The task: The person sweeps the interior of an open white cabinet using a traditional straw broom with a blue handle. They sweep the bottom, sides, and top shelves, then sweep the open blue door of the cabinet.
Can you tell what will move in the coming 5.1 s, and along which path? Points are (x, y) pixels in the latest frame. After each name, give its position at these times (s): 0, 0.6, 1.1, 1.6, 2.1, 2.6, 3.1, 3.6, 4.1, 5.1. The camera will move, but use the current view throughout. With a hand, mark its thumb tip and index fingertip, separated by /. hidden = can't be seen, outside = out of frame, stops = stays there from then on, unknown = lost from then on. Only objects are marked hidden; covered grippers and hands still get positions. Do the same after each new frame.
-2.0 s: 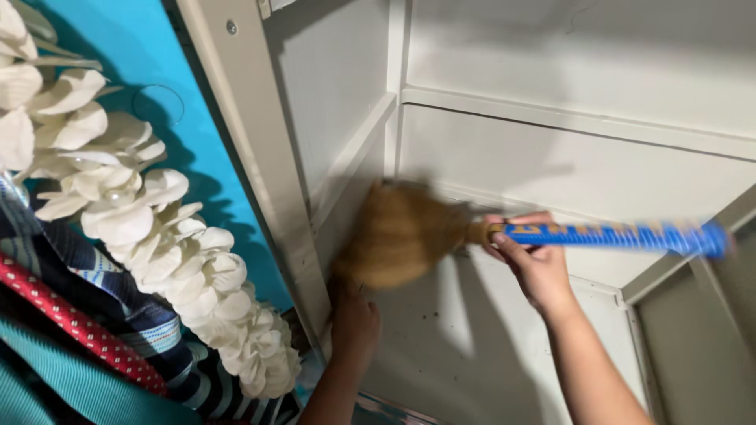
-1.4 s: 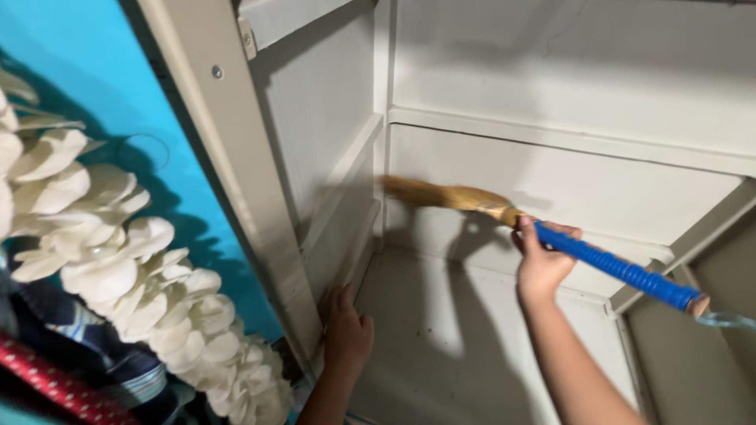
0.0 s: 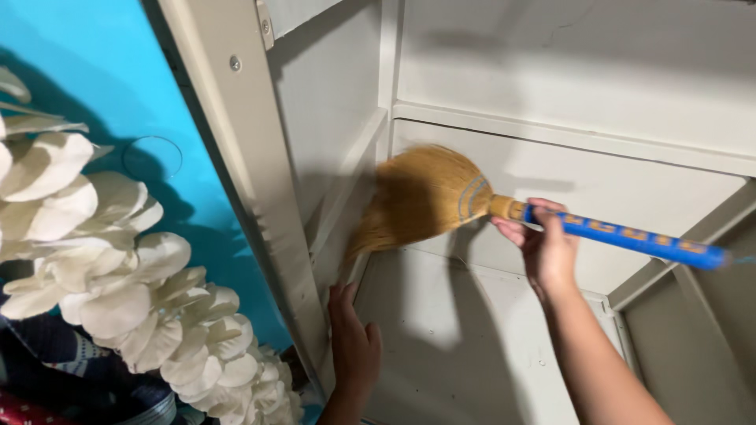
straw broom with blue handle: (506, 208) (472, 240) (463, 248) (447, 277) (453, 268) (590, 317) (550, 299) (512, 247) (652, 257) outside
left hand: (366, 322)/(351, 285) (359, 301)/(343, 270) (365, 305)/(346, 279) (363, 341)/(341, 307) (362, 354)/(344, 317) (367, 351)/(361, 324) (393, 346)/(384, 325) (380, 354)/(374, 329) (409, 345)/(401, 322) (504, 358)/(505, 338)
right hand: (539, 211)/(533, 203) (504, 224)/(496, 224) (492, 247)/(481, 239) (476, 266)/(465, 264) (487, 261)/(478, 259) (616, 321)/(618, 325) (586, 300)/(587, 301) (539, 250)/(544, 249) (689, 268)/(694, 269) outside

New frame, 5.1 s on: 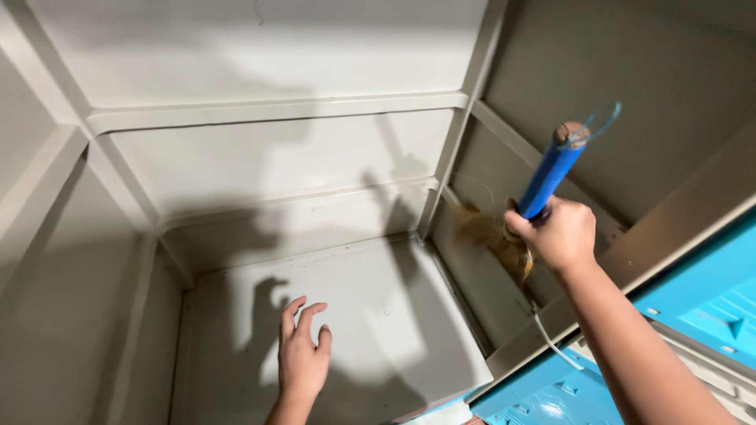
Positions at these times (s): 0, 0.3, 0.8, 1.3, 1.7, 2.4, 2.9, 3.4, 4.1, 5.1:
straw broom with blue handle: (520, 222) (493, 212) (460, 236) (482, 218) (520, 207) (503, 201) (529, 206) (494, 221) (470, 261) (483, 256)
left hand: (324, 332)/(322, 312) (416, 309)/(408, 269) (424, 222)/(429, 209) (388, 262)/(393, 248) (392, 275)/(398, 264) (408, 286)/(411, 273) (402, 284)/(406, 273) (395, 284)/(399, 274) (487, 326)/(482, 316) (407, 309)/(409, 295)
right hand: (507, 219)/(527, 216) (487, 239)/(517, 225) (469, 260)/(474, 246) (470, 237)/(477, 214) (494, 215)/(508, 210) (499, 221)/(501, 207) (513, 212)/(519, 201) (494, 235)/(487, 222) (477, 281)/(471, 270) (486, 283)/(498, 257)

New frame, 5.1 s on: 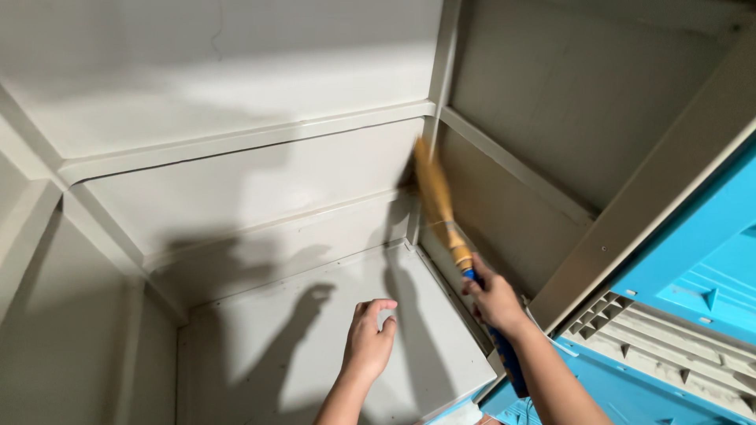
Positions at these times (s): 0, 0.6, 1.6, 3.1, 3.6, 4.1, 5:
straw broom with blue handle: (461, 255) (472, 255) (451, 267) (463, 248) (445, 258) (465, 194) (470, 194)
left hand: (391, 317)/(392, 303) (390, 321)/(392, 309) (386, 325)/(387, 314) (378, 325)/(381, 312) (419, 321)/(415, 268) (406, 313)/(408, 290) (381, 318)/(385, 300)
right hand: (466, 281)/(476, 254) (469, 286)/(483, 254) (459, 285)/(452, 270) (467, 283)/(469, 247) (471, 291)/(448, 271) (472, 211)/(473, 199) (473, 194)/(472, 186)

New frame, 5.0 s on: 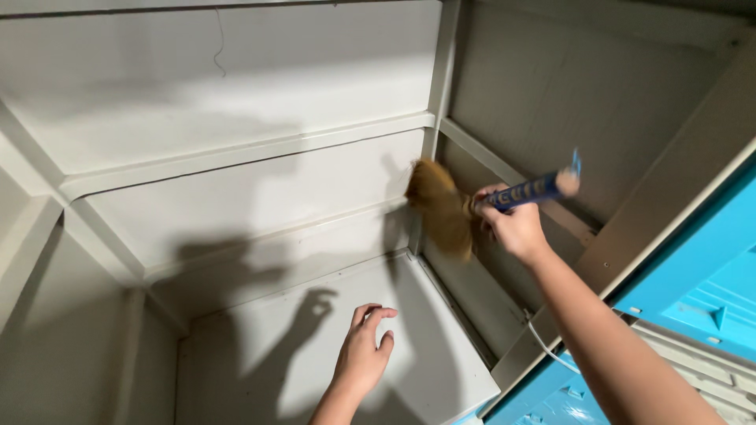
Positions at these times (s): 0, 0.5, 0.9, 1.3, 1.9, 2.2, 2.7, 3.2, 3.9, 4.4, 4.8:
straw broom with blue handle: (477, 204) (496, 217) (496, 206) (503, 217) (521, 234) (500, 273) (480, 323) (462, 345) (476, 341) (417, 343) (448, 303)
left hand: (389, 332)/(392, 313) (386, 332)/(389, 311) (390, 332)/(393, 312) (390, 333)/(393, 314) (397, 336)/(400, 318) (406, 338)/(410, 318) (420, 342)/(412, 308) (425, 379)/(426, 353) (440, 389)/(439, 374) (427, 364)/(427, 350) (410, 379)/(399, 354)
right hand: (480, 204)/(479, 196) (508, 206)/(506, 200) (505, 203)/(503, 193) (504, 217)/(504, 209) (514, 247)/(520, 236) (492, 267)/(495, 266) (470, 335)/(476, 322) (467, 361)/(466, 342) (482, 379)/(476, 365) (448, 390)/(441, 375) (496, 376)/(482, 327)

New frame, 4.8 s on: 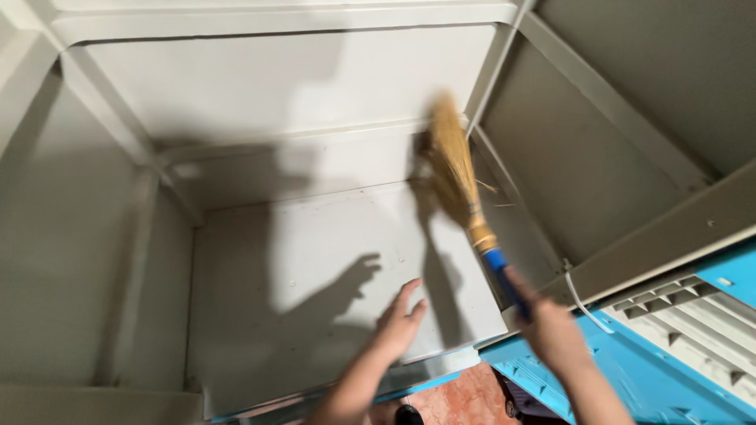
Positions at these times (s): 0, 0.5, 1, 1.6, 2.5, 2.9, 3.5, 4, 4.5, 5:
straw broom with blue handle: (482, 238) (451, 247) (451, 258) (401, 255) (301, 257) (340, 339) (319, 260) (265, 233) (273, 264) (334, 222)
left hand: (426, 301)/(418, 277) (341, 307)/(337, 289) (320, 312)/(313, 291) (304, 324)/(288, 299) (213, 391)/(191, 375) (306, 409)/(284, 361) (258, 318)/(263, 285) (194, 361)/(189, 317) (182, 325)/(155, 302) (218, 347)/(210, 312)
right hand: (516, 316)/(513, 268) (515, 295)/(491, 265) (521, 292)/(492, 266) (445, 293)/(425, 272) (353, 261)/(323, 251) (421, 295)/(393, 286) (349, 229)/(344, 225) (279, 215)/(275, 212) (281, 248)/(276, 252) (346, 216)/(343, 218)

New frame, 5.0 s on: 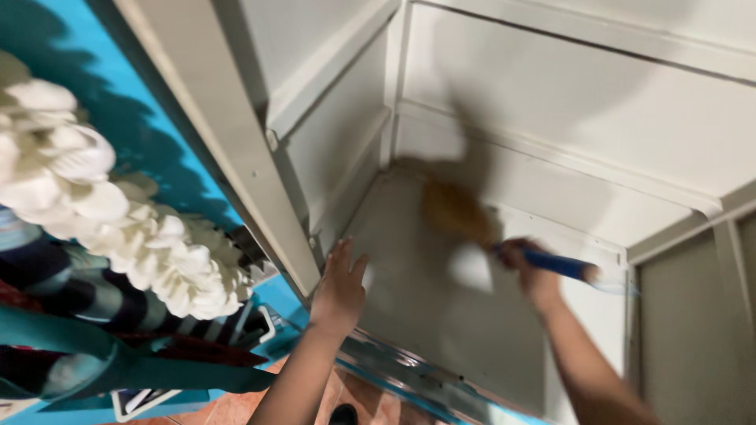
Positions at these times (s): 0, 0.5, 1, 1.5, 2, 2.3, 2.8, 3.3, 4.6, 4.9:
straw broom with blue handle: (493, 244) (571, 298) (618, 363) (672, 412) (690, 343) (619, 314) (653, 301) (666, 296) (634, 344) (671, 352)
left hand: (353, 283)/(363, 254) (387, 315)/(394, 284) (436, 331)/(445, 313) (475, 338)/(490, 315) (460, 328)/(474, 305) (437, 329)/(450, 306) (428, 328)/(439, 306) (435, 330)/(448, 311) (444, 342)/(456, 327) (441, 344)/(454, 328)
right hand: (509, 246)/(503, 247) (604, 322)/(601, 315) (655, 413)/(658, 400) outside (686, 372)/(697, 371) (656, 340)/(653, 334) (685, 328)/(694, 325) (697, 324)/(706, 320) (633, 401)/(644, 371) (647, 416)/(671, 383)

